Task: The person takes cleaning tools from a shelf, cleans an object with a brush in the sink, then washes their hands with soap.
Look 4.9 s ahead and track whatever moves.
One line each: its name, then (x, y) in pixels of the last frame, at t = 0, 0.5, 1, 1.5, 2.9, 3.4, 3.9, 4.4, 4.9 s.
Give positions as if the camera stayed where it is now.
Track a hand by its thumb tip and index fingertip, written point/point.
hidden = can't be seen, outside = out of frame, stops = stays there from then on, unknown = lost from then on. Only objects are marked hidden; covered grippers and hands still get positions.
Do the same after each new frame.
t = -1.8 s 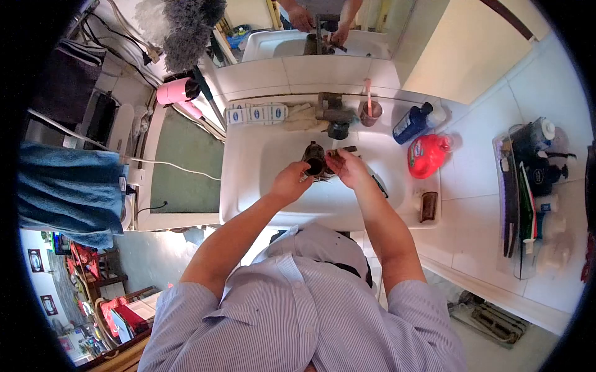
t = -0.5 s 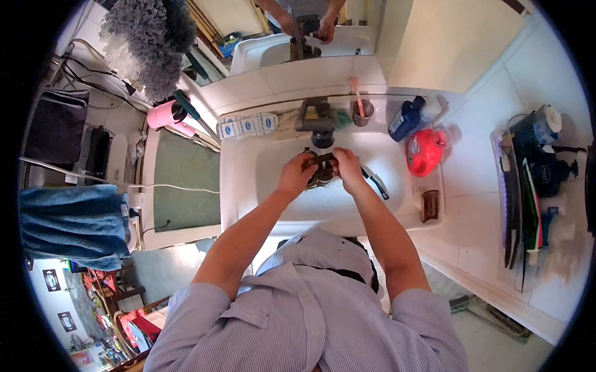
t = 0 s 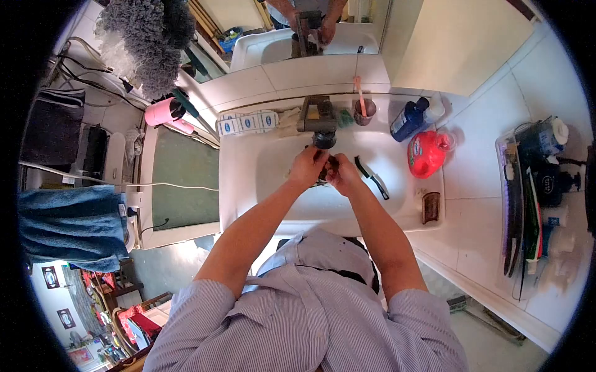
brown translucent multi-tube filter housing: (319, 178) (319, 178) (319, 178) (319, 178) (323, 168) (310, 179) (295, 181) (293, 179) (308, 177)
small yellow-bristled brush: (331, 161) (337, 157) (329, 161) (325, 156) (358, 179) stops
left hand: (327, 156)/(323, 152) (343, 161)/(344, 157) (333, 166)/(331, 156) (331, 162)/(322, 155) (317, 183)/(310, 154) (320, 159)/(301, 145) (308, 180)/(294, 149) (304, 175)/(298, 147) (309, 183)/(297, 153)
right hand: (335, 156)/(331, 161) (342, 153)/(338, 160) (336, 153)/(328, 159) (325, 164)/(326, 150) (337, 190)/(347, 170) (318, 176)/(323, 171) (308, 178)/(296, 185) (305, 173)/(288, 183) (312, 177)/(317, 176)

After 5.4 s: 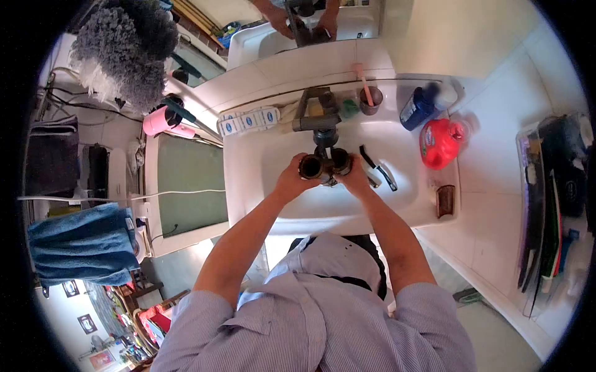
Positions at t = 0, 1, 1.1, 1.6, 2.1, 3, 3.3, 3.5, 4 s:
long black-handled brush: (377, 167) (377, 167) (377, 167) (377, 167) (373, 164) (353, 165) (341, 163) (341, 160) (349, 154)
left hand: (319, 182)/(306, 156) (323, 187)/(307, 163) (323, 187)/(307, 163) (327, 186)/(315, 185) (318, 184)/(307, 173) (320, 185)/(305, 157) (319, 185)/(305, 157) (320, 188)/(304, 159) (321, 183)/(305, 154)
right hand: (335, 175)/(348, 155) (349, 181)/(359, 158) (350, 180)/(359, 156) (352, 172)/(352, 168) (378, 170)/(383, 168) (359, 166)/(369, 167) (340, 164)/(346, 162) (343, 168)/(345, 167) (352, 161)/(353, 157)

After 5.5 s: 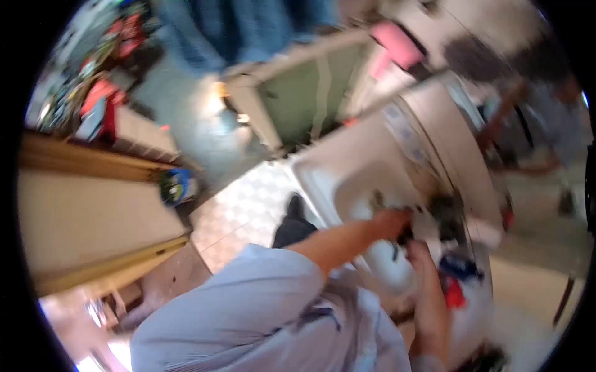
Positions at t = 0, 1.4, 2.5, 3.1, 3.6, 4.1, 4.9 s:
brown translucent multi-tube filter housing: (403, 229) (407, 228) (404, 224) (405, 226) (410, 230) (408, 229) (411, 239)
long black-handled brush: hidden (418, 245) (409, 235) (407, 233) (411, 237) (429, 253) (430, 259)
left hand: (399, 232)/(407, 218) (397, 234)/(409, 212) (397, 241)/(409, 222) (396, 243)/(411, 220) (401, 245)/(417, 223) (395, 233)/(411, 213) (408, 237)/(406, 230)
right hand: (407, 241)/(406, 242) (427, 254)/(423, 255) (408, 237)/(408, 238) (406, 236)/(406, 243) (412, 246)/(412, 247) (444, 273)/(441, 273) (442, 260)/(444, 261)

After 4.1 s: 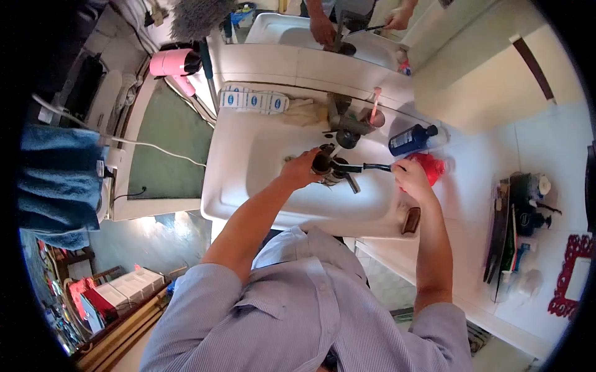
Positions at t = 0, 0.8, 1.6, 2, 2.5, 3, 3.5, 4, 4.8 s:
brown translucent multi-tube filter housing: (328, 166) (340, 170) (335, 168) (333, 168) (341, 168) (342, 169) (341, 168) (320, 167) (322, 165)
long black-handled brush: (362, 166) (363, 171) (343, 167) (361, 169) (349, 182) (348, 179) (347, 180) (338, 169) (325, 172)
left hand: (321, 180)/(318, 151) (333, 171)/(328, 168) (327, 181)/(327, 151) (326, 176)/(325, 151) (338, 183)/(330, 155) (335, 184)/(325, 153) (336, 181)/(328, 154) (321, 185)/(302, 161) (320, 189)/(305, 163)
right hand: (393, 168)/(392, 170) (375, 162)/(380, 160) (351, 174)/(350, 174) (379, 169)/(377, 173) (354, 199)/(358, 199) (351, 189)/(354, 193) (353, 179)/(352, 185) (339, 186)/(342, 185) (329, 186)/(331, 190)

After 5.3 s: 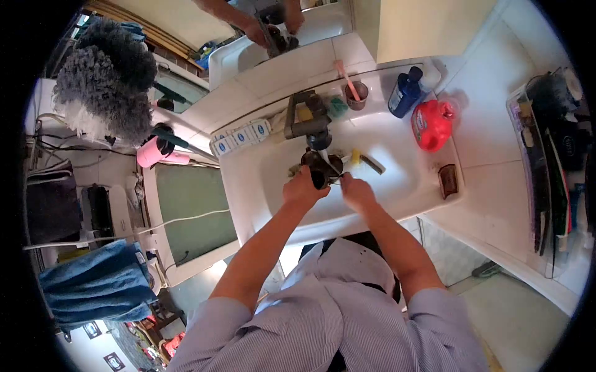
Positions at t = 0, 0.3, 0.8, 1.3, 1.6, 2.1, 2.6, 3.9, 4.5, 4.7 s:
long black-handled brush: (332, 167) (337, 159) (342, 170) (333, 177) (346, 161) (373, 157) stops
brown rectangular scrubbing pad: (448, 180) (448, 180) (448, 180) (448, 180) (448, 180) (448, 180) (453, 176) (334, 144) (337, 145) (339, 156)
right hand: (343, 181)/(347, 182) (349, 169)/(353, 170) (343, 179)/(348, 180) (339, 187)/(345, 189) (355, 177)/(361, 179) (411, 170)/(419, 155) (441, 184)/(462, 169) (328, 157)/(330, 142) (330, 162)/(332, 148) (332, 173)/(335, 158)

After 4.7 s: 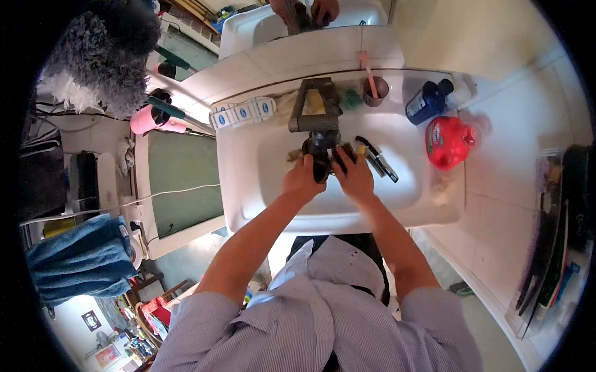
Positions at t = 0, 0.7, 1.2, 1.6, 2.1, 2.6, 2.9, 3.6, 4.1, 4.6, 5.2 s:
brown translucent multi-tube filter housing: (320, 163) (318, 161) (316, 163) (324, 161) (320, 162) (327, 160) (319, 160) (318, 162) (319, 163) (322, 157) (300, 174)
brown rectangular scrubbing pad: (345, 154) (343, 150) (330, 157) (341, 166) (334, 152) (363, 164) (351, 153) (340, 133) (340, 129) (381, 173) (386, 164)
left hand: (321, 181)/(307, 157) (318, 183)/(307, 156) (306, 178)/(309, 149) (309, 179)/(315, 154) (308, 176)/(311, 149) (318, 173)/(305, 144) (308, 171)/(303, 140) (309, 170)/(307, 149) (308, 166)/(302, 146) (303, 170)/(301, 141) (301, 178)/(285, 139)
right hand: (334, 170)/(339, 155) (335, 160)/(340, 144) (324, 159)/(330, 146) (337, 180)/(339, 164) (327, 161)/(331, 147) (351, 174)/(373, 152) (344, 164)/(355, 143) (333, 151)/(333, 139) (337, 142)/(332, 133) (381, 174)/(381, 163) (302, 189)/(318, 165)

